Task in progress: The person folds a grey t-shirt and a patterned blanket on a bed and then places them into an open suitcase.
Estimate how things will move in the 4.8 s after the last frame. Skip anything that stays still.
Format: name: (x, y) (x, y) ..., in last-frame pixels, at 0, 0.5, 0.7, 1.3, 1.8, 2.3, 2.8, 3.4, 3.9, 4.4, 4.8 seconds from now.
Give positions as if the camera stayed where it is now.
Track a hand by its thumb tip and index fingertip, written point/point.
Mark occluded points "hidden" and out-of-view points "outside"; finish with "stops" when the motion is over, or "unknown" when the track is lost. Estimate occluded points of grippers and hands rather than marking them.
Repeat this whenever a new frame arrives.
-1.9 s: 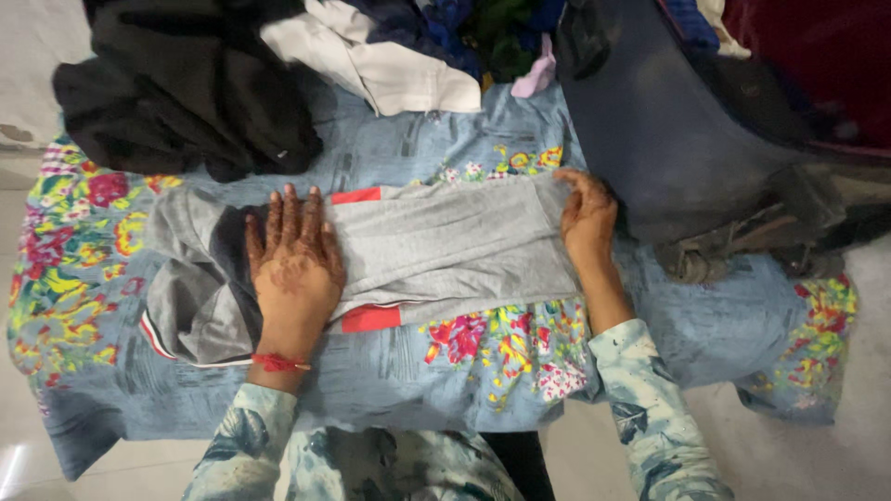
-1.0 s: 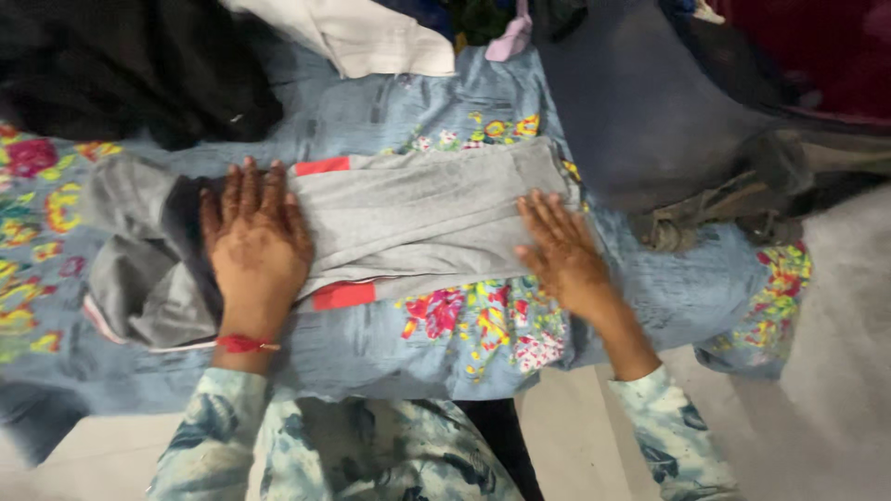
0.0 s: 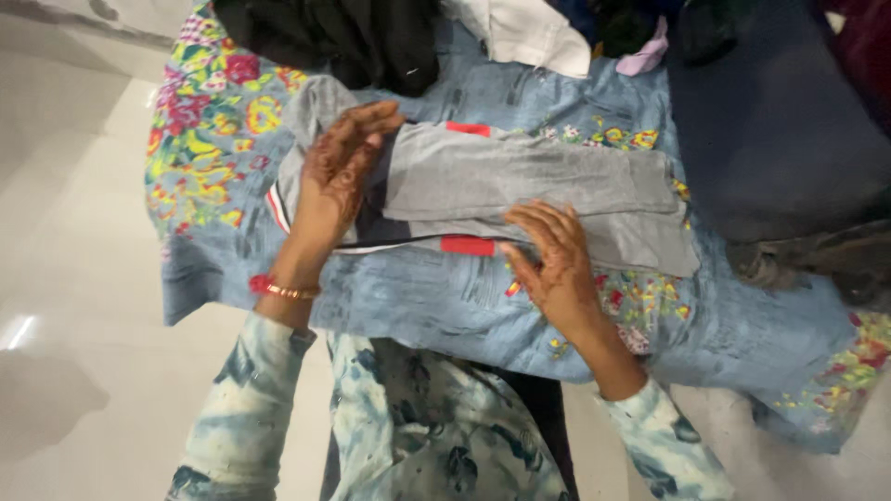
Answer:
grey t-shirt with dark stripe: (473, 188) (473, 188) (484, 170) (495, 168) (483, 155) (480, 151) (477, 148) (477, 146) (500, 151) (506, 144) (500, 151)
left hand: (375, 143)/(388, 112) (276, 153)/(268, 120) (312, 131)/(278, 88) (279, 68)/(313, 91) (283, 72)/(306, 69) (287, 48)/(290, 32) (303, 55)/(281, 23) (286, 89)/(295, 77) (311, 196)/(290, 177) (302, 172)/(289, 170) (324, 176)/(283, 133)
right hand: (508, 243)/(512, 212) (388, 158)/(393, 135) (340, 110)/(360, 69) (393, 62)/(380, 68) (371, 78)/(359, 69) (336, 132)/(353, 83) (340, 131)/(358, 118) (367, 200)/(359, 173) (358, 160)/(361, 151) (355, 143)/(361, 127) (410, 174)/(414, 145)

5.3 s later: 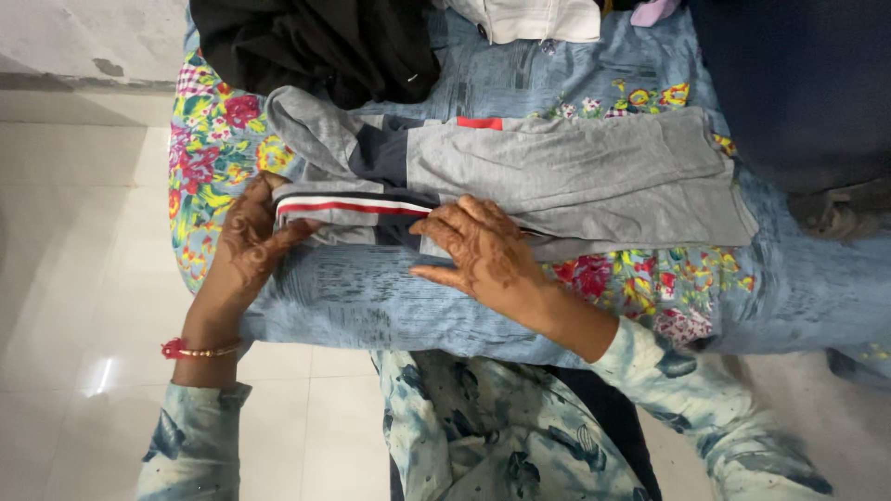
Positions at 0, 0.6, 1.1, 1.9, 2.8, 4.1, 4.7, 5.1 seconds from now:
grey t-shirt with dark stripe: (501, 174) (499, 180) (500, 186) (502, 182) (490, 181) (476, 178) (477, 170) (520, 185)
left hand: (308, 227)/(289, 183) (280, 246)/(282, 229) (265, 256)/(273, 228) (317, 240)/(319, 222) (349, 162)/(357, 144) (442, 96)/(443, 74) (663, 125)/(669, 78) (666, 102)/(682, 59)
right hand: (420, 259)/(417, 225) (464, 285)/(450, 261) (483, 295)/(470, 274) (506, 255)/(507, 243) (477, 262)/(477, 245) (695, 206)/(760, 177) (692, 199)/(747, 186) (736, 194)/(767, 178)

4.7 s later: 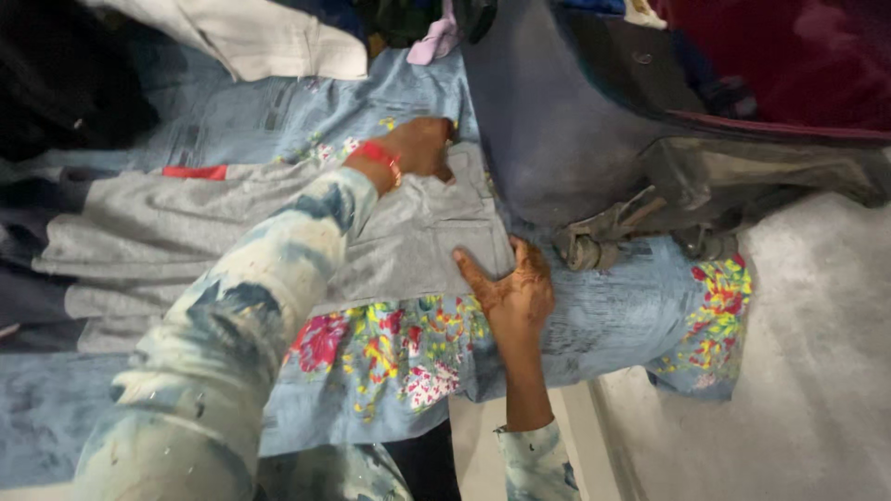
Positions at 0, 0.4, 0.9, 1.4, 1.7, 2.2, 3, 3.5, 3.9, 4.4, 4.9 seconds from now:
grey t-shirt with dark stripe: (237, 237) (278, 252) (163, 259) (144, 262) (153, 268) (200, 254) (241, 244) (228, 242) (329, 231) (350, 222) (316, 230)
left hand: (452, 178)/(454, 134) (429, 160)/(440, 119) (207, 180)/(229, 148) (214, 179)/(209, 128) (174, 178)/(149, 116) (125, 227)/(93, 169) (51, 181)/outside (12, 151)/(26, 125) (310, 91)/(315, 54) (342, 157)/(321, 126) (191, 230)/(240, 166)
right hand: (459, 256)/(512, 239) (479, 254)/(507, 236) (202, 332)/(169, 261) (186, 323)/(198, 294) (277, 266)/(297, 243) (300, 216)/(357, 180) (309, 237)/(333, 198) (55, 315)/(66, 281) (414, 262)/(429, 241) (393, 250)/(416, 221) (436, 199)/(438, 158)

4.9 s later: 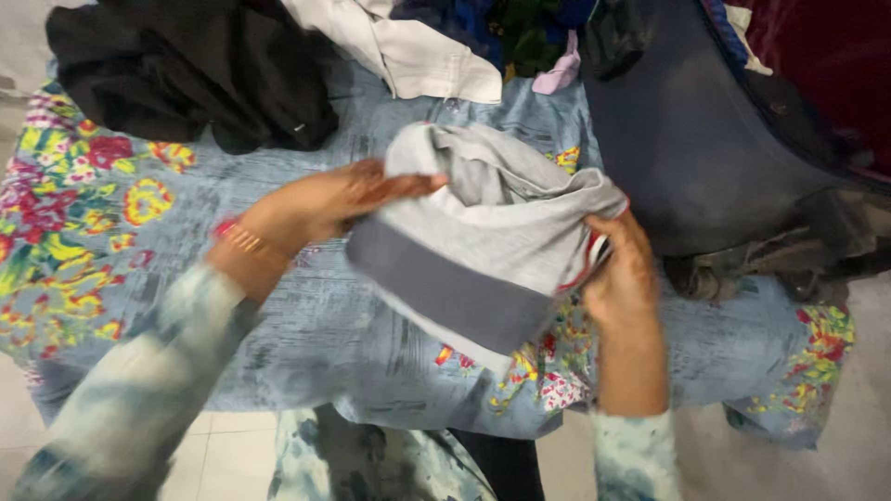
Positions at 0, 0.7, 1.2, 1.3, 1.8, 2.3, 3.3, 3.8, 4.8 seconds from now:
grey t-shirt with dark stripe: (480, 239) (418, 277) (423, 275) (428, 266) (425, 265) (425, 258) (419, 268) (418, 274) (421, 275)
left hand: (363, 230)/(432, 179) (334, 234)/(327, 215) (335, 229)/(317, 214) (336, 210)/(317, 193) (339, 195)/(328, 197) (331, 186)/(326, 151) (314, 293)/(319, 283) (315, 325)/(318, 319) (299, 357)/(324, 349)
right hand: (596, 222)/(596, 186) (475, 240)/(488, 228) (504, 222)/(506, 222) (526, 216)/(522, 212) (500, 199)/(497, 201) (493, 203)/(500, 190) (505, 293)/(517, 249) (517, 306)/(531, 269) (525, 357)/(526, 309)

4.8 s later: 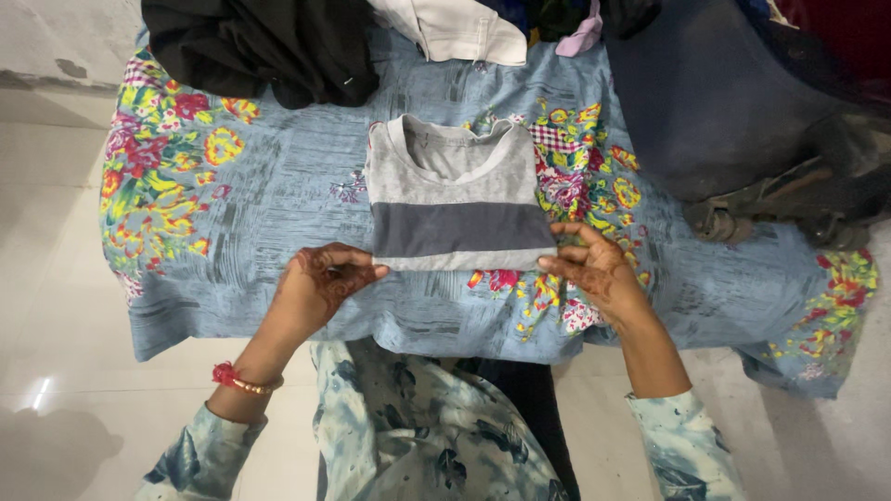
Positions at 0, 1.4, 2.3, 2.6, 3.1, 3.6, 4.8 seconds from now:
left hand: (353, 263)/(372, 263) (365, 189)/(373, 182) (375, 149)/(362, 144) (368, 196)/(361, 207) (364, 217)/(367, 209) (357, 232)/(358, 210) (385, 124)/(376, 127)
right hand: (547, 271)/(549, 233) (531, 185)/(532, 177) (532, 164)/(540, 152) (531, 200)/(533, 187) (546, 213)/(557, 187) (542, 237)/(556, 214) (506, 127)/(517, 133)

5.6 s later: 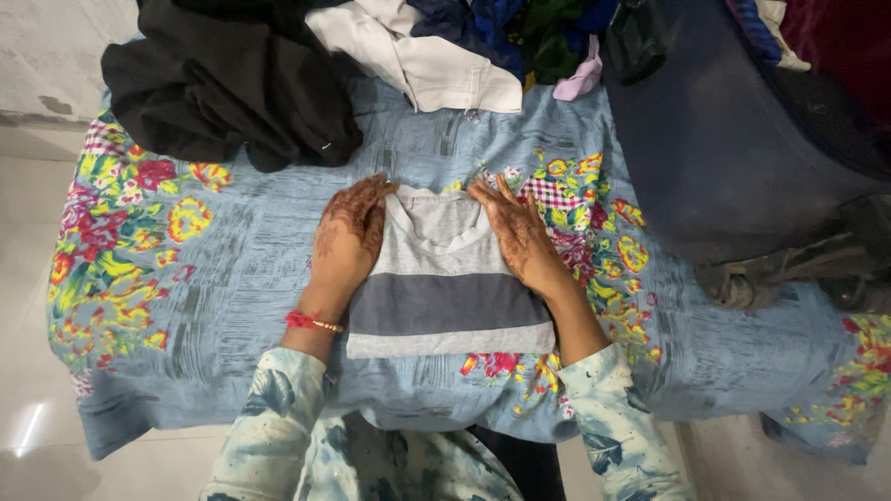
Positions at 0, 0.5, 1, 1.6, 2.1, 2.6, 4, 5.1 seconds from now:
grey t-shirt with dark stripe: (445, 276) (449, 273) (452, 274) (450, 273) (452, 272) (448, 274) (443, 262) outside
left hand: (382, 203)/(389, 182) (357, 189)/(349, 211) (393, 211)/(373, 210) (390, 209)/(371, 196) (385, 206)/(371, 197) (389, 207)/(360, 163) (382, 244)/(374, 229) outside/(873, 18)
right hand: (490, 209)/(472, 188) (532, 194)/(529, 234) (502, 230)/(522, 222) (501, 240)/(514, 200) (496, 253)/(525, 186) (490, 271)/(544, 177) (510, 287)/(504, 247) outside

